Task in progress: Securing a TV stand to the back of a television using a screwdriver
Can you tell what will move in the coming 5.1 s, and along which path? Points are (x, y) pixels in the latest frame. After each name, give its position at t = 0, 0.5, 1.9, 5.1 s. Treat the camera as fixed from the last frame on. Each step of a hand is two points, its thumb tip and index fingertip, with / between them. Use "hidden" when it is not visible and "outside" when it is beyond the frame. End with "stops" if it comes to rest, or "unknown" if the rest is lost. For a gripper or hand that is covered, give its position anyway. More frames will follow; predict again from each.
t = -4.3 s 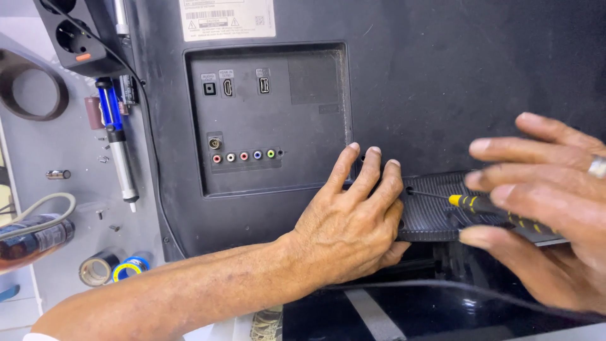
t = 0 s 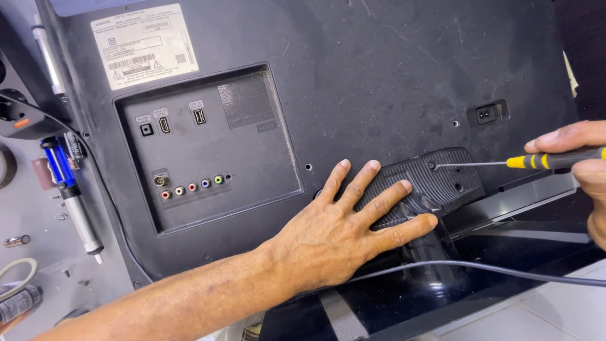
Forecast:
yellow and black screwdriver: hidden (521, 156) (511, 176) (504, 164)

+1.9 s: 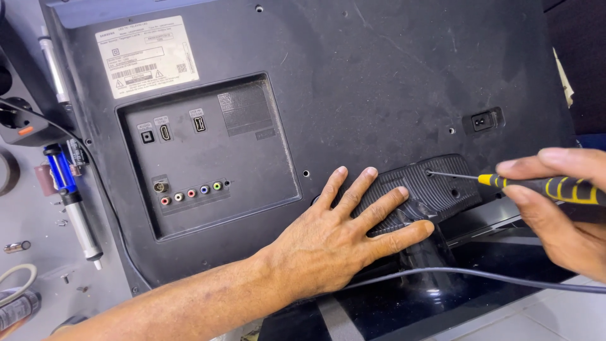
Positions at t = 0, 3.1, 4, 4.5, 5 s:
yellow and black screwdriver: (507, 183) (500, 171) (511, 177) (507, 171) (511, 171)
left hand: (373, 241)/(429, 227) (372, 237)/(436, 229) (377, 238)/(439, 221) (387, 235)/(414, 209) (388, 234)/(414, 206)
right hand: (517, 191)/(546, 155) (509, 169)/(502, 156) (516, 185)/(536, 152) (498, 167)/(517, 162) (519, 170)/(536, 158)

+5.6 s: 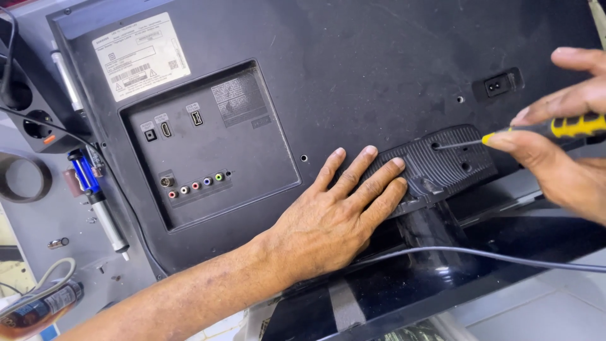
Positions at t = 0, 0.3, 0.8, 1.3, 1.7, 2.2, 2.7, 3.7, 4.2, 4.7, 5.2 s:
yellow and black screwdriver: (511, 136) (506, 138) (511, 141) (525, 164) (502, 142) (513, 135) (507, 139) (510, 136) (525, 126) (504, 141) (509, 135)
left hand: (374, 216)/(402, 182) (373, 215)/(403, 183) (376, 229)/(406, 178) (384, 206)/(405, 176) (382, 202)/(404, 177) (386, 198)/(404, 174) (381, 199)/(405, 174) stops
right hand: (496, 134)/(525, 121) (496, 138)/(519, 125) (453, 143)/(504, 116) (530, 168)/(514, 149) (512, 150)/(529, 112) (532, 150)/(519, 117) (521, 141)/(508, 110) (471, 150)/(509, 104) (523, 139)/(550, 97) (491, 146)/(487, 131) (474, 158)/(510, 106)

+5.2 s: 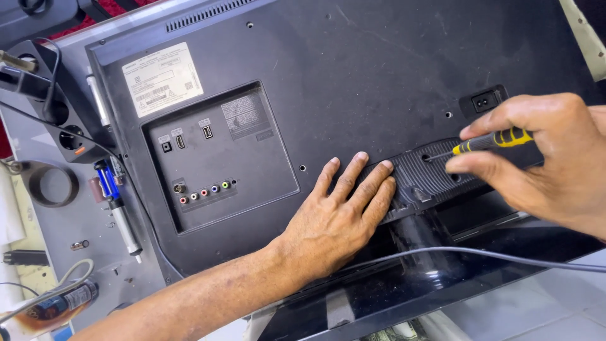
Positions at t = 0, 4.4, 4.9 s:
left hand: (369, 207)/(391, 180) (462, 164)/(454, 139) (394, 194)/(388, 158)

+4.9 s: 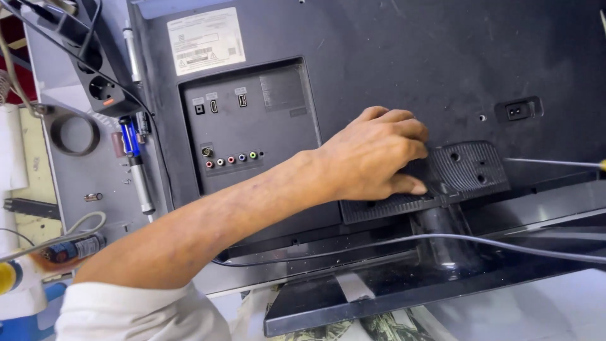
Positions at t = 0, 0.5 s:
left hand: (423, 194)/(420, 159) (381, 226)/(409, 176)

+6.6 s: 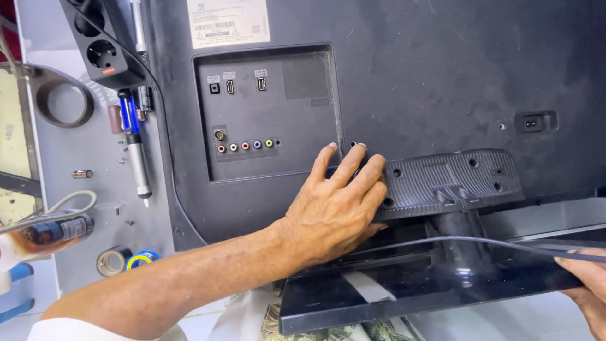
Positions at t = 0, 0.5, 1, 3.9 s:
black TV stand: (458, 237) (460, 218) (462, 204) (563, 233)
left hand: (381, 225)/(371, 187) (369, 198)/(368, 191) (373, 223)/(371, 178) (524, 145)/(506, 178)

